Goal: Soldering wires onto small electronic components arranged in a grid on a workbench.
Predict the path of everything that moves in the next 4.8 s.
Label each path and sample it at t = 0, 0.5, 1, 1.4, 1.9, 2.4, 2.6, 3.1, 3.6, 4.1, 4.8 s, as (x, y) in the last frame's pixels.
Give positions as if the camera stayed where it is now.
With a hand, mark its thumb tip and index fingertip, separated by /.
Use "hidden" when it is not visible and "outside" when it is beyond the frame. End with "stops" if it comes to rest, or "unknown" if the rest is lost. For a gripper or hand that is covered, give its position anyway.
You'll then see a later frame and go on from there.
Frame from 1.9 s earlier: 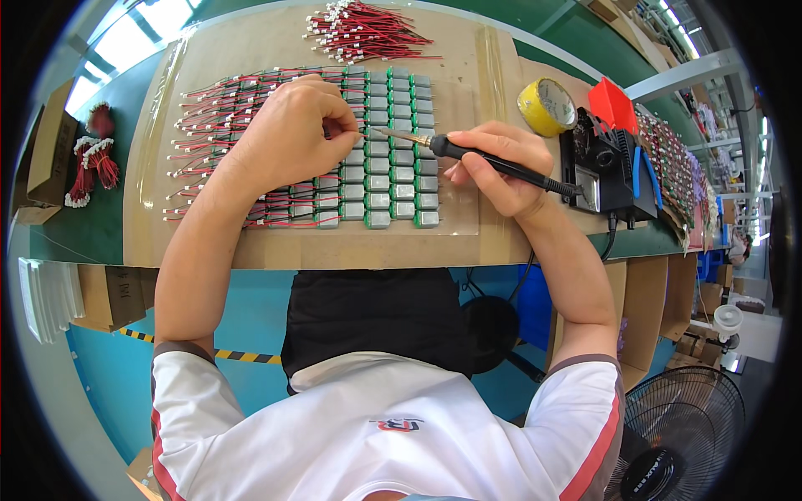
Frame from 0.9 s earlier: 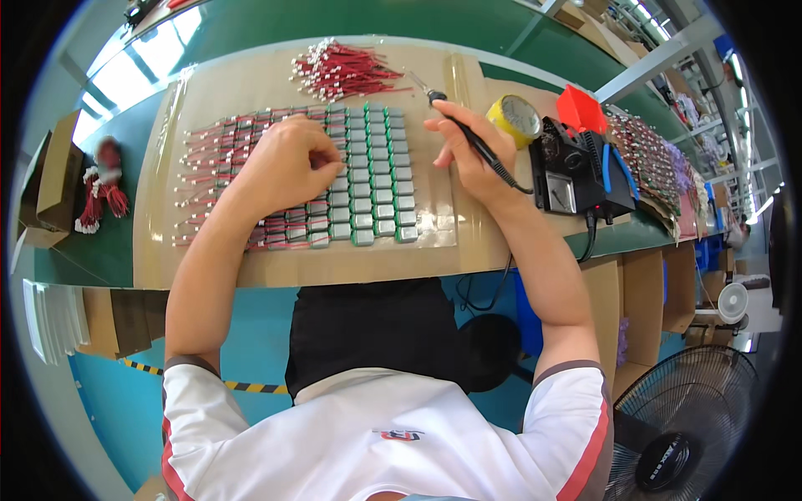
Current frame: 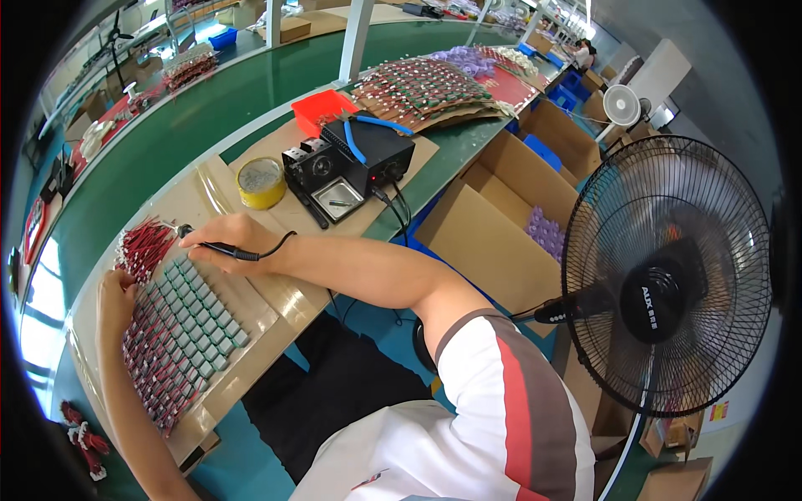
black soldering iron: (213, 247) (213, 247) (214, 246) (213, 258) (213, 279) (229, 268) (234, 278) stops
red and black wire lead with white connector: hidden hidden (183, 308) (190, 313) (190, 313) (173, 332) stops
left hand: (130, 287)/(125, 282) (111, 297)/(110, 300) (180, 319)/(176, 326) (189, 322)/(179, 308) (192, 321)/(192, 316) (174, 333)/(168, 335) stops
right hand: (195, 257)/(185, 244) (195, 259)/(185, 247) (210, 282)/(190, 255) (209, 286)/(191, 272) (207, 302)/(190, 292) (228, 278)/(209, 266) (235, 283)/(215, 274) (236, 283)/(216, 281) stops

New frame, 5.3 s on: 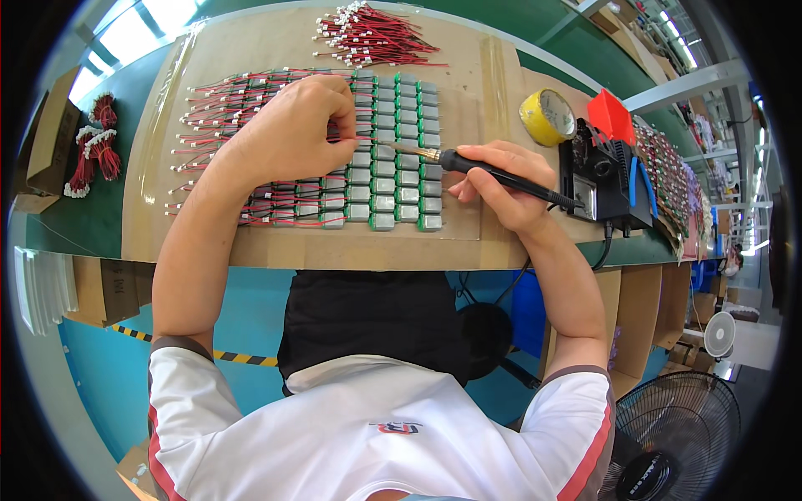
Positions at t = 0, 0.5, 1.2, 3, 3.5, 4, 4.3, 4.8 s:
black soldering iron: (477, 168) (479, 166) (478, 178) (488, 163) (499, 143) (504, 136) (502, 133) (502, 140)
right hand: (471, 172)/(462, 148) (474, 170)/(463, 148) (475, 178)/(463, 155) (484, 165)/(469, 143) (491, 141)/(482, 115) (486, 135)/(483, 111) stops

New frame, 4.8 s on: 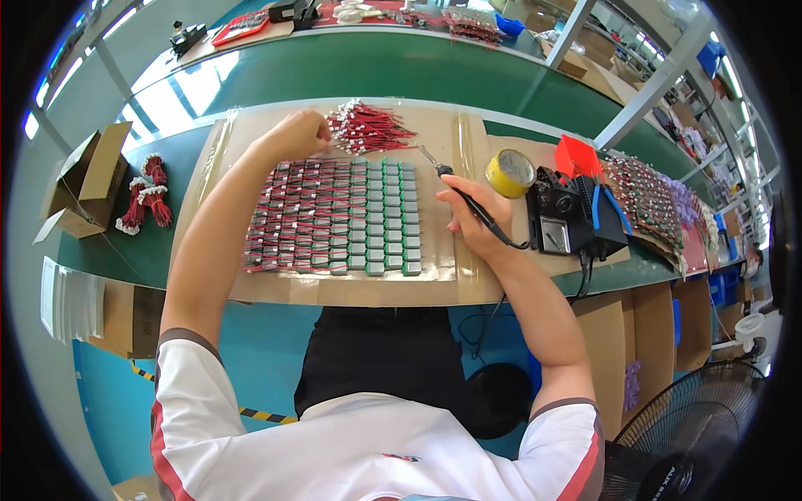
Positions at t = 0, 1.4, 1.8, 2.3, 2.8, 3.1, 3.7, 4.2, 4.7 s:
black soldering iron: (466, 198) (445, 187) (436, 193) (437, 196) (443, 198) (450, 218) (449, 230) (447, 236) (445, 236)
red and black wire lead with white connector: (336, 135) (384, 210) (387, 211) (388, 208) (359, 208) (352, 222) stops
left hand: (327, 145)/(323, 142) (380, 212)/(382, 196) (387, 220)/(388, 214) (387, 214)/(388, 212) (365, 212)/(354, 213) (353, 227)/(345, 222) stops
right hand: (449, 196)/(446, 177) (418, 201)/(418, 173) (411, 213)/(410, 181) (411, 211)/(410, 184) (429, 208)/(422, 177) (448, 227)/(437, 197) (445, 234)/(433, 215) (444, 238)/(432, 221) (444, 240)/(432, 222)

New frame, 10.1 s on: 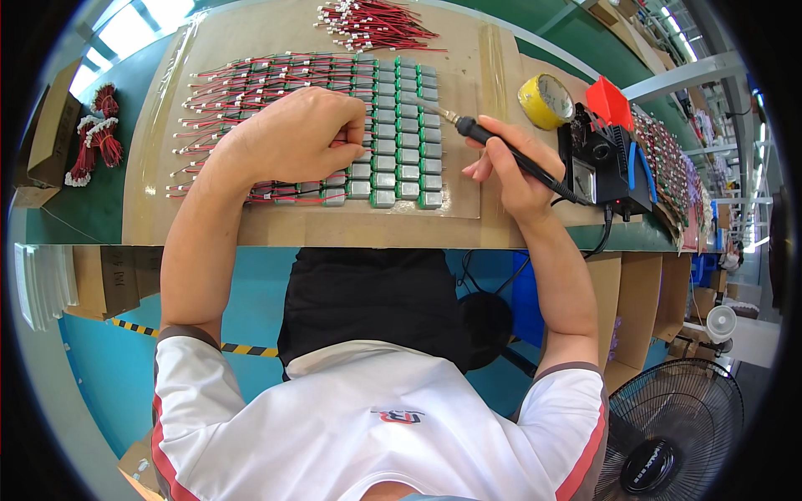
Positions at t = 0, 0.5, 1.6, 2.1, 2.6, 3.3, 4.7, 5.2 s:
black soldering iron: (494, 142) (509, 125) (482, 123) (485, 125) (506, 130) (483, 138) (481, 178) (477, 180)
red and black wire lead with white connector: hidden hidden hidden (323, 32) (365, 40) (396, 150) (359, 150) (360, 149)
left hand: (353, 151)/(338, 139) (350, 151)/(339, 140) (322, 42)/(315, 37) (320, 41)/(303, 36) (362, 45)/(351, 43) (377, 163)/(366, 148) (357, 156)/(346, 150) (357, 156)/(346, 150)
right hand: (493, 143)/(478, 117) (493, 123)/(487, 101) (463, 116)/(458, 99) (464, 116)/(461, 100) (485, 125)/(480, 107) (444, 149)/(453, 118) (481, 178)/(463, 155) (475, 181)/(458, 158)

